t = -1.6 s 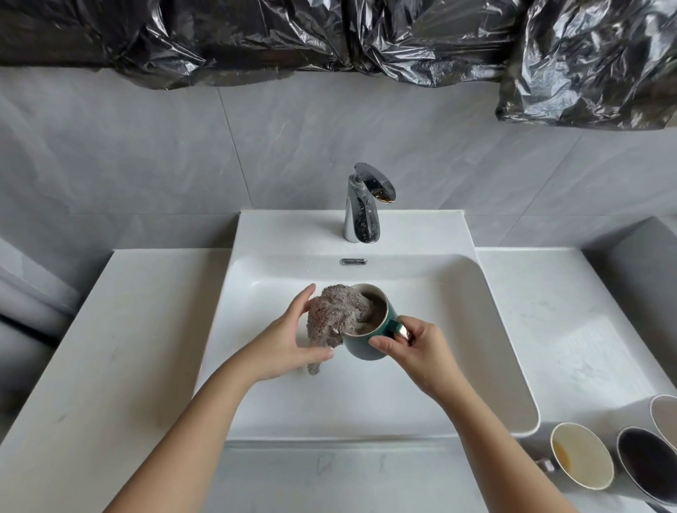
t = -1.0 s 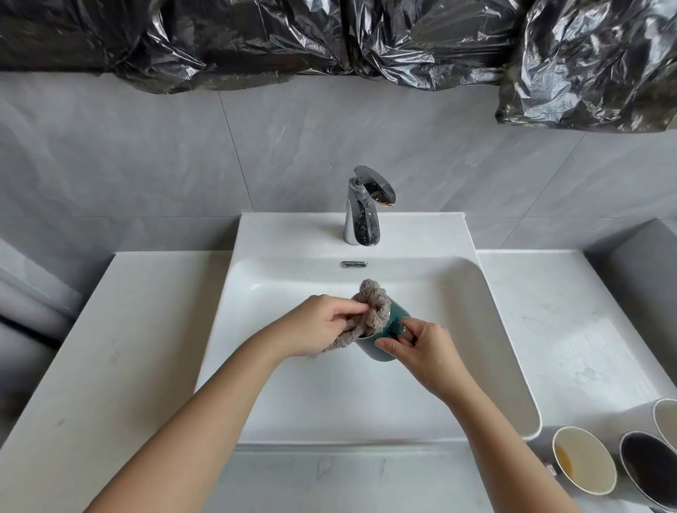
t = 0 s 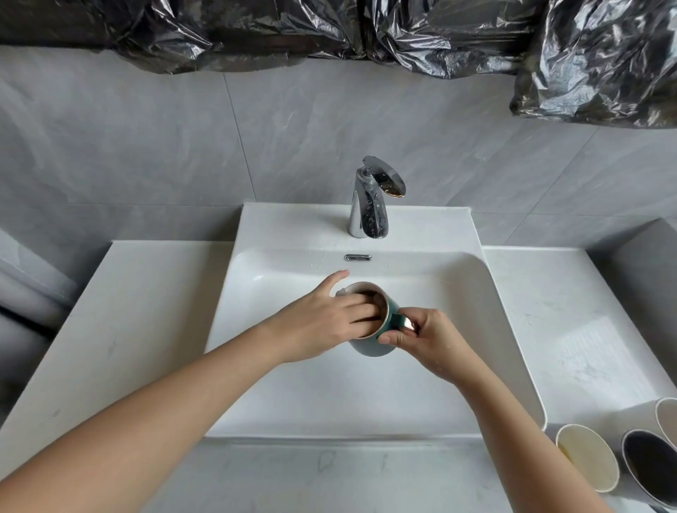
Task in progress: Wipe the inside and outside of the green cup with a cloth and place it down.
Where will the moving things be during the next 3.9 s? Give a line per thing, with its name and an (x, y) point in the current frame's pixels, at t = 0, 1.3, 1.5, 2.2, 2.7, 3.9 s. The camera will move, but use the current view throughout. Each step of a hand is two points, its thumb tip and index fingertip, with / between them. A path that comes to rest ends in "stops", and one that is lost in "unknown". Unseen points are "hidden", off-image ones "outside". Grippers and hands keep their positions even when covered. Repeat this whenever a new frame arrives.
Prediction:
green ceramic mug: (372, 319) (370, 326) (367, 336) (377, 322) (372, 321) (370, 320)
gray cleaning cloth: (377, 306) (361, 341) (359, 347) (367, 325) hidden hidden
left hand: (337, 316)/(366, 324) (342, 346)/(362, 328) (344, 362)/(353, 345) (355, 334)/(365, 314) (330, 350)/(358, 327) (356, 351)/(375, 319)
right hand: (380, 338)/(405, 345) (380, 348)/(409, 346) (377, 359)/(397, 361) (381, 347)/(420, 348) (380, 343)/(414, 343) (371, 346)/(403, 347)

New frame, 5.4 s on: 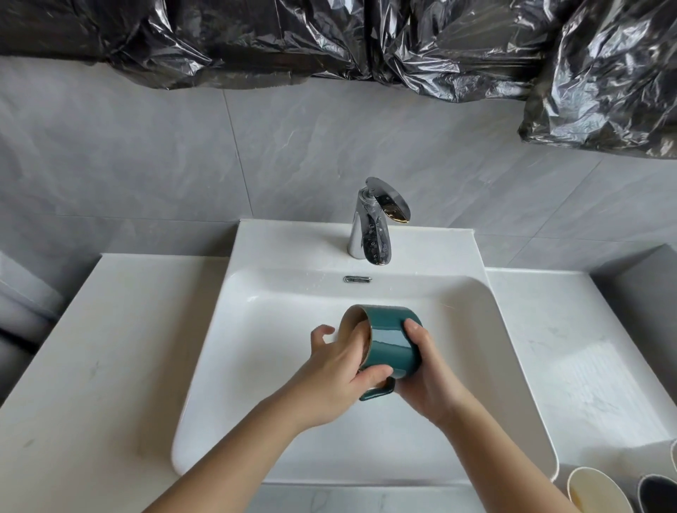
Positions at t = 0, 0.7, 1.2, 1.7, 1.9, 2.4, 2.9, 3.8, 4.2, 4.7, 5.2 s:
green ceramic mug: (383, 341) (385, 349) (392, 354) (389, 351) (384, 347) (395, 358) (391, 356) (390, 353) (395, 346) (398, 349) (407, 341)
left hand: (387, 363)/(389, 323) (395, 376)/(395, 319) (399, 370)/(403, 327) (394, 370)/(394, 334) (393, 362)/(395, 316) (403, 378)/(403, 333) (394, 374)/(403, 330) (396, 365)/(401, 330) (399, 354)/(400, 320) (402, 353)/(402, 324) (336, 324)/(335, 309)
right hand: (394, 323)/(363, 325) (399, 327)/(378, 317) (406, 330)/(386, 328) (392, 322)/(373, 337) (397, 320)/(373, 321) (403, 324)/(379, 339) (395, 332)/(382, 325) (400, 342)/(390, 315) (408, 334)/(391, 315) (407, 330)/(394, 303) (422, 333)/(408, 313)

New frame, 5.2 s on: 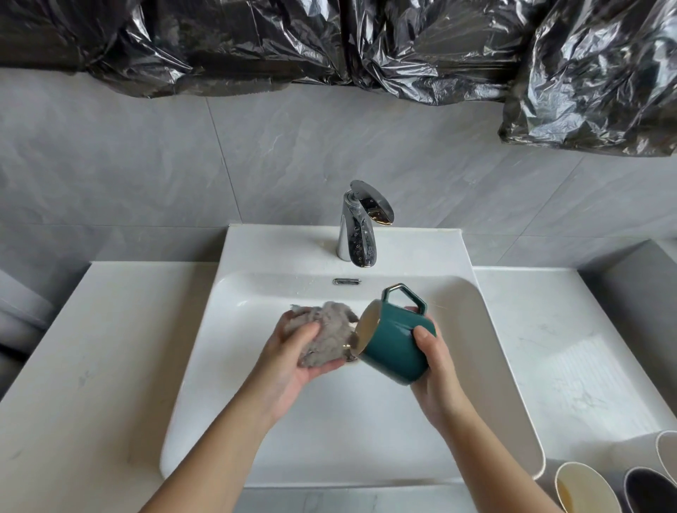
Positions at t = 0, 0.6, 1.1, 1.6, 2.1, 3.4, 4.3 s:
green ceramic mug: (394, 342) (351, 352) (357, 354) (371, 366) (373, 368) (365, 362) (356, 364)
gray cleaning cloth: (325, 333) (306, 364) (298, 331) (353, 348) (362, 344) (319, 358) (304, 386)
left hand: (323, 327)/(323, 312) (329, 319)/(346, 331) (293, 319)/(307, 309) (354, 362)/(362, 325) (362, 340)/(372, 322) (323, 321)/(337, 315) (343, 365)/(341, 339)
right hand: (407, 334)/(395, 314) (350, 401)/(374, 309) (346, 390)/(368, 319) (352, 397)/(366, 332) (354, 397)/(372, 334) (358, 394)/(372, 330) (395, 351)/(384, 328)

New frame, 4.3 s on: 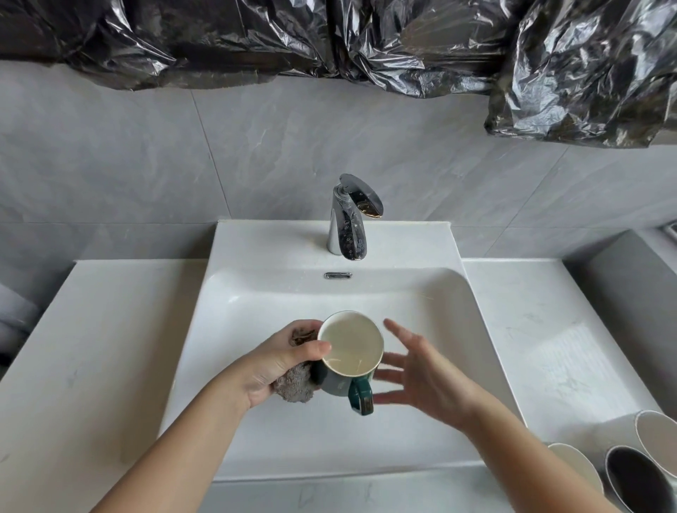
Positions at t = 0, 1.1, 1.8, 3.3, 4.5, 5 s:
green ceramic mug: (348, 355) (346, 366) (345, 383) (347, 362) (339, 396) (340, 411)
gray cleaning cloth: (297, 379) (315, 362) (297, 376) (316, 350) (326, 358) (294, 401)
left hand: (335, 356)/(332, 332) (318, 323)/(342, 321) (341, 359)/(347, 335) (305, 327)/(330, 314) (334, 331)/(355, 349) (344, 349)/(358, 358)
right hand: (386, 342)/(375, 320) (357, 379)/(344, 359) (360, 381)/(346, 366) (360, 375)/(336, 367) (355, 404)/(344, 376) (358, 411)/(343, 385)

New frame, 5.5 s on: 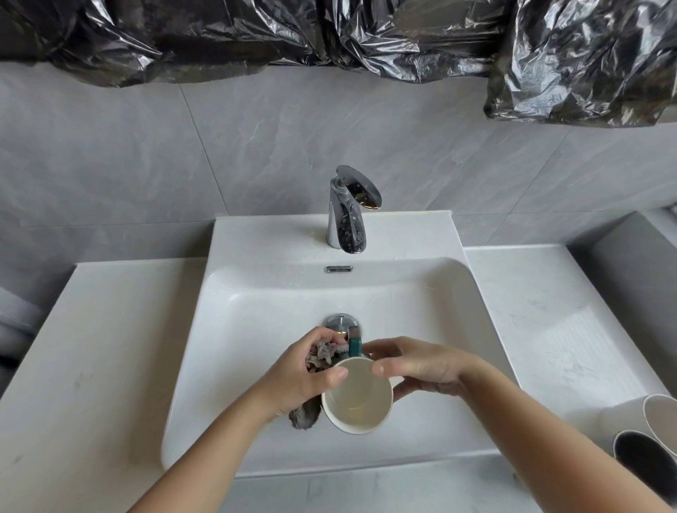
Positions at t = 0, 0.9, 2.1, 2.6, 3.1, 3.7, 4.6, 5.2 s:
green ceramic mug: (357, 392) (356, 360) (355, 386) (351, 405) (358, 369) (356, 346) (352, 336) (365, 347)
gray cleaning cloth: (315, 379) (313, 361) (306, 352) (290, 380) (316, 350) (331, 384) (317, 327) (331, 315)
left hand: (345, 374)/(346, 345) (328, 325)/(332, 323) (322, 295)/(332, 331) (346, 354)/(343, 349) (323, 310)/(334, 316) (340, 349)/(335, 341) (358, 350)/(309, 305) (316, 321)/(321, 299)
right hand: (368, 376)/(351, 361) (372, 360)/(355, 336) (380, 376)/(349, 359) (370, 394)/(347, 376) (378, 366)/(348, 358) (372, 345)/(358, 337) (373, 329)/(358, 324) (374, 347)/(360, 331)

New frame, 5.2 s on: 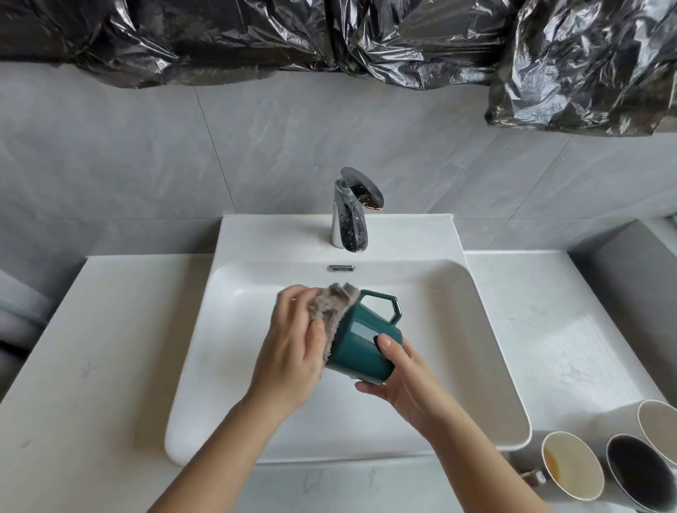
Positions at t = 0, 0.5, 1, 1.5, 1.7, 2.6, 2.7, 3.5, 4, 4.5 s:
green ceramic mug: (364, 343) (362, 361) (366, 342) (368, 332) (371, 332) (384, 355) (385, 358) (372, 351) (286, 360) (221, 372)
gray cleaning cloth: (332, 310) (320, 358) (326, 354) (336, 364) (340, 354) (350, 341) (355, 343) (321, 356) (179, 344) (170, 438)
left hand: (317, 315)/(323, 295) (331, 306)/(344, 318) (315, 317)/(328, 334) (326, 333)/(334, 311) (326, 329)/(331, 300) (344, 344)/(359, 321) (343, 351)/(359, 328) (309, 358)/(331, 344) (162, 356)/(182, 333) (177, 443)/(180, 415)
right hand: (372, 342)/(360, 328) (372, 366)/(364, 339) (381, 347)/(368, 329) (352, 355)/(388, 320) (348, 358)/(386, 315) (396, 356)/(379, 344) (401, 354)/(378, 347) (386, 360)/(370, 336) (290, 373)/(298, 336) (217, 385)/(242, 338)

